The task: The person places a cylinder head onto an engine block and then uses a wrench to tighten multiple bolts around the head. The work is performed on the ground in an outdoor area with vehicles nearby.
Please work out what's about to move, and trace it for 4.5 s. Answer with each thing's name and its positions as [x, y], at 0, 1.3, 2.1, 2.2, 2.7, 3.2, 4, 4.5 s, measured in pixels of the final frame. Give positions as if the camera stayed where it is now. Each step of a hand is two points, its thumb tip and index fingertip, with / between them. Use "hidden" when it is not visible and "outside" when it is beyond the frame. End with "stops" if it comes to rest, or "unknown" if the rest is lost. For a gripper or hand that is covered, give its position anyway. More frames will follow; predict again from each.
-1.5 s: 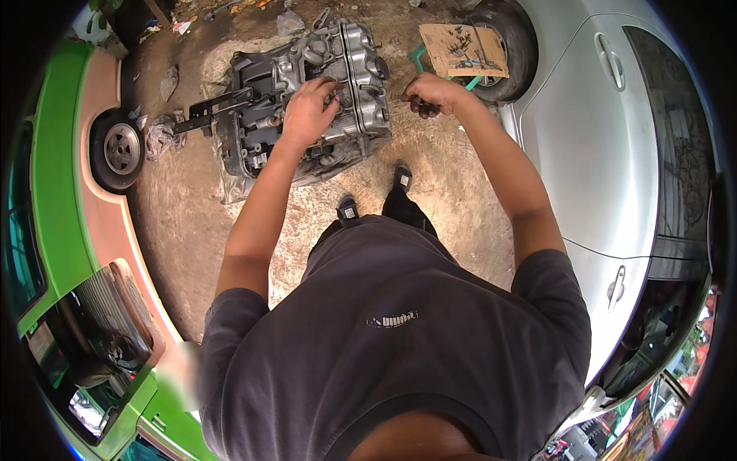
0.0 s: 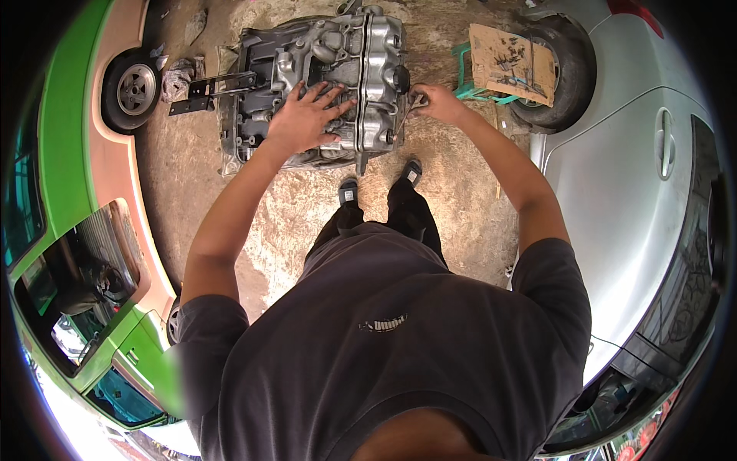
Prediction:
metal wrench: [410, 108] [398, 165] [444, 114] [440, 117] [422, 125] [405, 127] [398, 153] [404, 141]
right hand: [410, 117]/[407, 92] [387, 171]/[399, 159] [443, 110]/[438, 126] [440, 118]/[441, 129] [415, 132]/[416, 126] [396, 133]/[401, 115] [394, 163]/[397, 151] [397, 129]/[397, 141]

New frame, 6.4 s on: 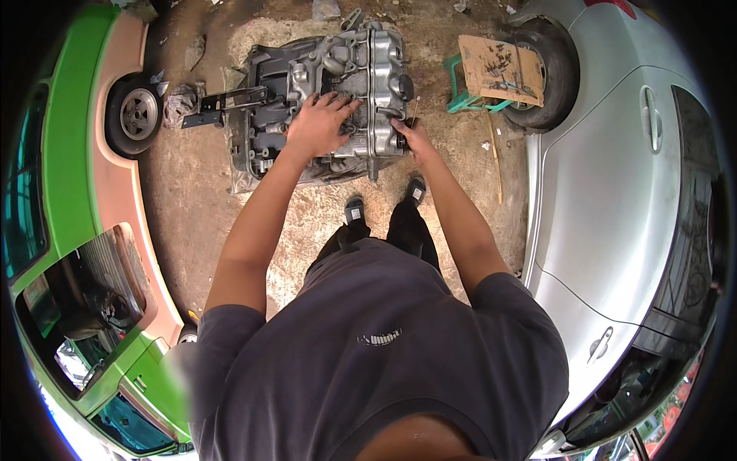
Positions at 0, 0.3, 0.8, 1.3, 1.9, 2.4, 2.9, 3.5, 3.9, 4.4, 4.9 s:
metal wrench: [412, 123] [427, 95] [416, 76] [409, 72] [408, 71] [411, 70] stops
left hand: [345, 135]/[356, 100] [346, 131]/[355, 95] [344, 126]/[346, 92] [343, 128]/[345, 94] [350, 129]/[345, 97] [373, 143]/[353, 126] [374, 142]/[356, 123] [359, 167]/[360, 170] [365, 156]/[367, 177] [382, 149]/[323, 168] [374, 143]/[322, 164]
right hand: [389, 121]/[395, 115] [404, 90]/[419, 95] [397, 74]/[395, 84] [389, 74]/[394, 86] [388, 71]/[384, 81] stops

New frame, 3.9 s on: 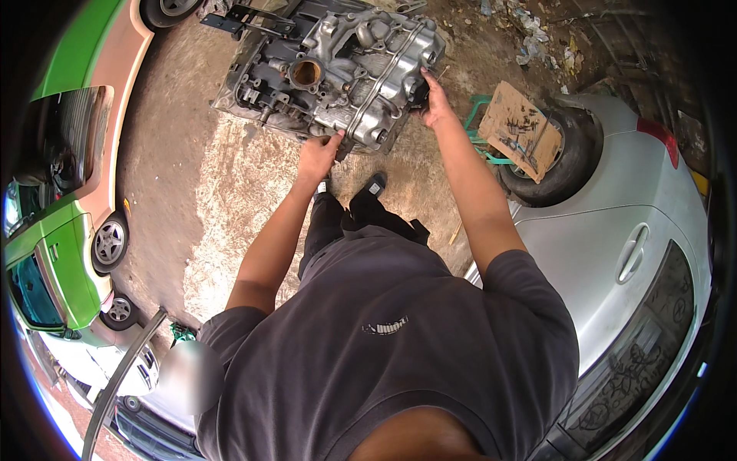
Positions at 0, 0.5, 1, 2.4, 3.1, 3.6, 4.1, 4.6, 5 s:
metal wrench: [438, 79] [437, 77] [441, 80] [427, 160] [395, 156] [390, 149] [429, 131] [420, 154] [406, 157]
left hand: [345, 134]/[338, 154] [364, 136]/[302, 125] [360, 126]/[304, 121] [341, 106]/[350, 86] [351, 103]/[371, 73] [356, 101]/[375, 72] [358, 94]/[375, 71] [355, 94]/[372, 71] [352, 95]/[370, 72]
right hand: [422, 68]/[409, 77] [421, 66]/[410, 75] [421, 68]/[409, 79] [421, 165]/[428, 154] [389, 168]/[397, 156] [387, 157]/[393, 158] [427, 141]/[430, 148] [417, 165]/[420, 159] [401, 166]/[409, 148]

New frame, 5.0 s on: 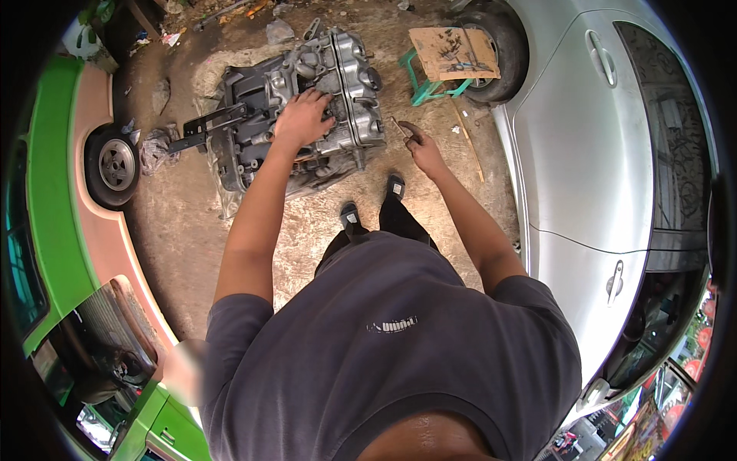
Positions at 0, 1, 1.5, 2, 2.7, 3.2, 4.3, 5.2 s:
metal wrench: [403, 133] [370, 104] [382, 81] [389, 116] [384, 154] [397, 139] hidden [376, 91]
right hand: [405, 141]/[399, 125] [388, 122]/[388, 119] [392, 100]/[378, 90] [387, 123]/[385, 109] [383, 153]/[384, 172] [400, 144]/[395, 149] [394, 117]/[398, 117] [375, 106]/[369, 79]

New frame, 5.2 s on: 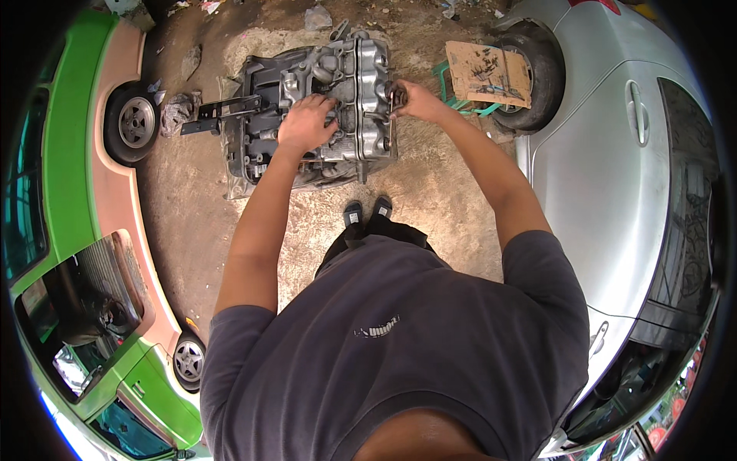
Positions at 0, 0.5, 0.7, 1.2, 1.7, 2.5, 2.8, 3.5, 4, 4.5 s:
metal wrench: [394, 104] [392, 128] [399, 128] [402, 135] [397, 156] [398, 154] [414, 153] [402, 155] [385, 113] [394, 104]
left hand: [334, 121]/[331, 99] [329, 122]/[325, 100] [329, 121]/[327, 99] [332, 123]/[332, 101] [332, 125]/[332, 103] [346, 124]/[347, 101] [350, 122]/[352, 100] [349, 125]/[354, 102] [346, 120]/[348, 95] [339, 122]/[340, 85]
right hand: [389, 120]/[390, 91] [391, 121]/[398, 103] [395, 132]/[403, 123] [409, 130]/[414, 119] [395, 160]/[392, 163] [395, 163]/[399, 152] [417, 167]/[418, 156] [400, 171]/[404, 168] [402, 126]/[405, 118] [392, 123]/[384, 88]

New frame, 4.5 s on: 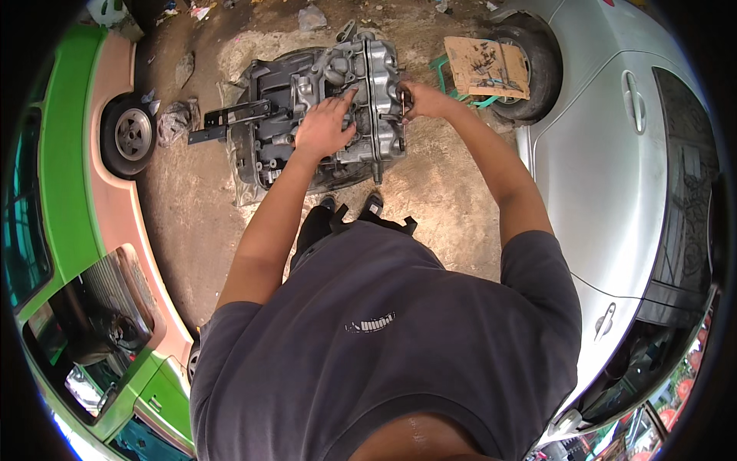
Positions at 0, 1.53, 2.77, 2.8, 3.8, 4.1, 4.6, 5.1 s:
metal wrench: [404, 104] [407, 153] [407, 117] [407, 117] [411, 117] [412, 141] [407, 168] [411, 167]
right hand: [403, 123]/[393, 88] [406, 167]/[406, 156] [413, 125]/[404, 105] [413, 125]/[402, 102] [410, 127]/[411, 106] [405, 137]/[406, 136] [407, 162]/[404, 162] [405, 173]/[409, 159]

